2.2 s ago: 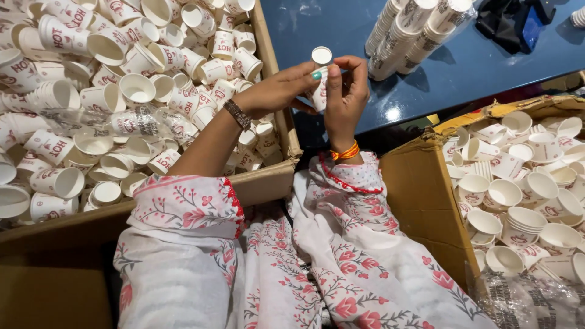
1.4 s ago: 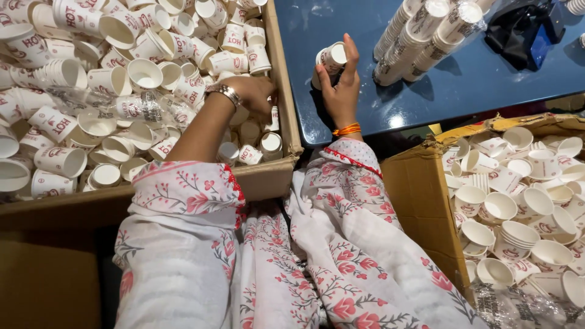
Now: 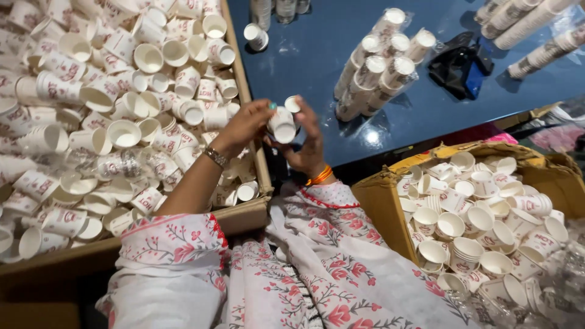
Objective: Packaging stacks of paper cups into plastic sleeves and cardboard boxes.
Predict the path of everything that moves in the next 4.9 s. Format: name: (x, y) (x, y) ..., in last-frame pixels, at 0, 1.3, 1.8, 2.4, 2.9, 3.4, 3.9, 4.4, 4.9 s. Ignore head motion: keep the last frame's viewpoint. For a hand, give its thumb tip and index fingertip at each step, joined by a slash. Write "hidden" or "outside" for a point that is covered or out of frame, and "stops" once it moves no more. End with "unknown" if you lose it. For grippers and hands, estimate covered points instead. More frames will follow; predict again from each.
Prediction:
white paper cup with red print: (282, 125) (302, 104) (302, 104) hidden hidden hidden hidden hidden hidden
nested white paper cups: hidden hidden (270, 118) (275, 106) (315, 100) (303, 98) stops
white paper cup with red print: hidden hidden (235, 145) (248, 135) (259, 141) (247, 126) (275, 135) (409, 32) (328, 80)
left hand: (270, 106)/(278, 113) (238, 147)/(240, 134) (254, 126)/(259, 114) (248, 94)/(263, 100) (270, 99)/(287, 113) (232, 81)/(257, 94) (251, 92)/(277, 91) (349, 219)/(352, 202) (260, 253)/(259, 223)
right hand: (277, 140)/(299, 115) (287, 115)/(301, 100) (257, 134)/(265, 110) (274, 117)/(289, 99) (297, 104)/(331, 79) (285, 134)/(311, 114) (268, 143)/(274, 116) (382, 36)/(413, 10) (318, 88)/(327, 67)

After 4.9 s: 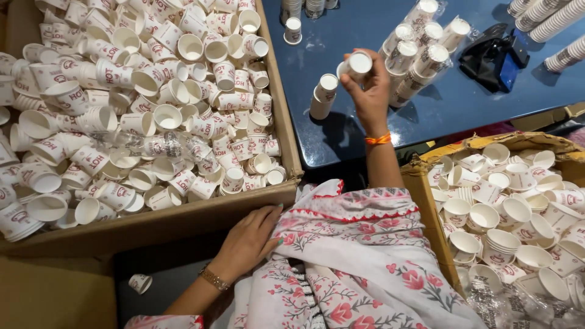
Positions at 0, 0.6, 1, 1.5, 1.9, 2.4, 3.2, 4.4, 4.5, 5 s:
white paper cup with red print: (356, 67) (328, 78) stops
small bunch of white paper cups: hidden hidden hidden hidden hidden hidden (326, 101) (350, 136) (350, 137) (357, 145)
left hand: (278, 237)/(279, 208) (286, 80)/(287, 74) (222, 88)/(223, 78) outside (266, 126)/(259, 103) (256, 129)/(264, 117) (333, 121)/(333, 92) (331, 141)/(338, 139) (334, 144)/(339, 131) (333, 153)/(339, 147)
right hand: (345, 75)/(355, 53) (327, 99)/(347, 81) (239, 222)/(231, 211) (268, 215)/(265, 193) (311, 105)/(348, 68) (308, 105)/(326, 85) (340, 121)/(333, 109) (389, 138)/(374, 130) (390, 138)/(373, 130) (378, 139)/(366, 136)

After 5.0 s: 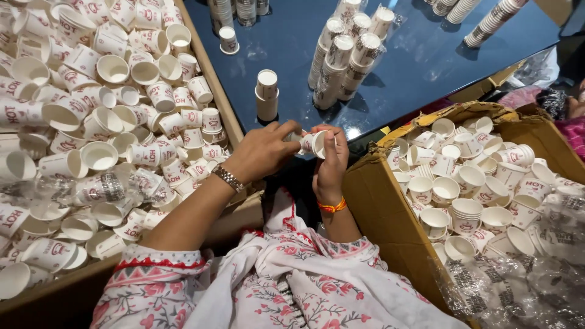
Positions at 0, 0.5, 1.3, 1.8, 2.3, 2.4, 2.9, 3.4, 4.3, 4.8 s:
small bunch of white paper cups: (311, 143) (311, 147) (306, 140) (298, 147) (260, 75) (254, 77) stops
left hand: (289, 157)/(294, 150) (290, 156)/(295, 141) (297, 150)/(297, 123) (295, 143)/(295, 139) (213, 104)/(208, 87) (211, 104)/(194, 96) (197, 135)/(193, 107) (205, 136)/(196, 102) (220, 139)/(195, 117) (218, 88)/(200, 69)
right hand: (328, 133)/(317, 133) (319, 137)/(312, 135) (320, 144)/(312, 124) (311, 145)/(304, 133) (249, 80)/(273, 49) (245, 88)/(268, 54) (249, 108)/(268, 79) (250, 112)/(269, 84) (252, 114)/(265, 92) (262, 121)/(276, 100)

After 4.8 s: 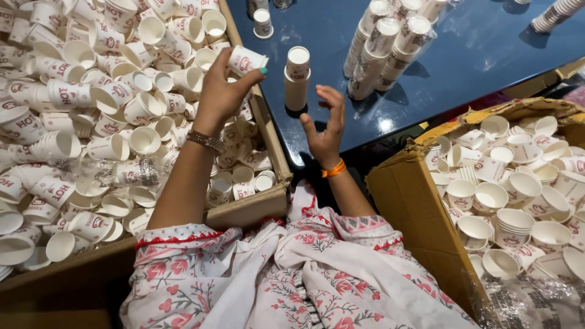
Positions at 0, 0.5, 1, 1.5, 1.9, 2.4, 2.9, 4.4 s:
bunch of white paper cups: (246, 62) (306, 108) (321, 117) (325, 124) (314, 127) (332, 124) (331, 130) (317, 132)
left hand: (261, 73)/(246, 52) (298, 116)/(302, 98) (306, 125)/(313, 105) (310, 138)/(320, 113) (315, 150)/(321, 96) (316, 141)/(322, 121) (316, 152)/(319, 142) (312, 123)/(307, 101)
right hand: (302, 111)/(319, 90) (306, 118)/(320, 97) (340, 128)/(356, 110) (326, 137)/(356, 115) (307, 139)/(327, 114) (358, 126)/(375, 108) (374, 126)/(358, 116) (304, 149)/(337, 110)

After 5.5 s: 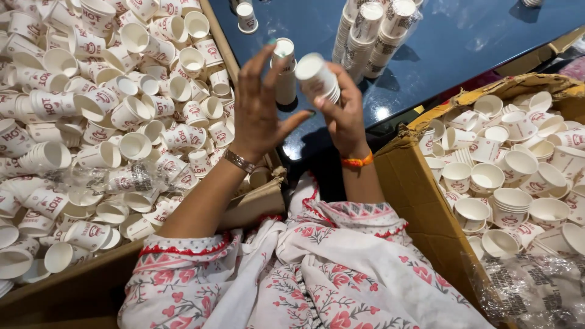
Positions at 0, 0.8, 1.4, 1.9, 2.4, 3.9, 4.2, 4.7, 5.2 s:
bunch of white paper cups: (317, 80) (298, 51) stops
clear printed plastic sleeve: (121, 175) (121, 175) (121, 175) (121, 175) hidden (351, 117) (346, 108) (342, 111) (341, 123)
white paper cup with red logo: (125, 177) (125, 177) (125, 177) hidden hidden (350, 121) (339, 104) (337, 106) (340, 132)
left hand: (312, 115)/(281, 58) (245, 84)/(227, 54) (198, 104)/(190, 94) (169, 125)/(168, 115) (150, 169)/(143, 154) (331, 122)/(332, 114) (326, 107)/(323, 112) (316, 99)/(312, 101) (329, 122)/(330, 108)
right hand: (317, 102)/(315, 68) (277, 90)/(293, 68) (280, 100)/(298, 77) (283, 98)/(303, 77) (282, 97)/(302, 73) (350, 154)/(354, 115) (363, 145)/(368, 115) (378, 129)/(371, 125) (346, 145)/(351, 128)

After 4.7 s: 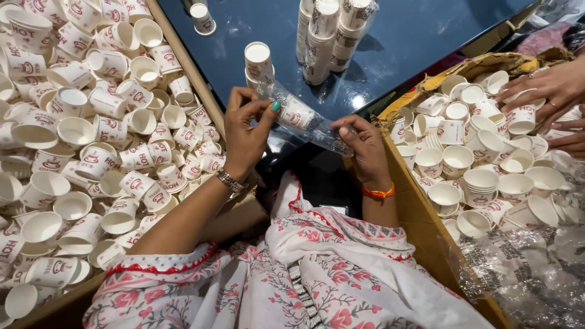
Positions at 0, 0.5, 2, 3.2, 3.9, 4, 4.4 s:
clear printed plastic sleeve: (302, 119) (303, 131) (288, 151) (289, 137) (296, 126) (306, 122) (326, 110)
white paper cup with red logo: (296, 114) (303, 139) (298, 141) (308, 129) (258, 104) (182, 73) hidden
left hand: (276, 107)/(273, 109) (293, 128)/(292, 114) (282, 132)/(281, 114) (276, 126)/(279, 126) (243, 92)/(242, 88) (162, 67)/(166, 62) (225, 86)/(219, 78)
right hand: (341, 129)/(334, 126) (313, 148)/(315, 131) (314, 154)/(313, 126) (331, 134)/(330, 127) (333, 132)/(331, 126) (342, 130)/(341, 121) (342, 127)/(341, 120)

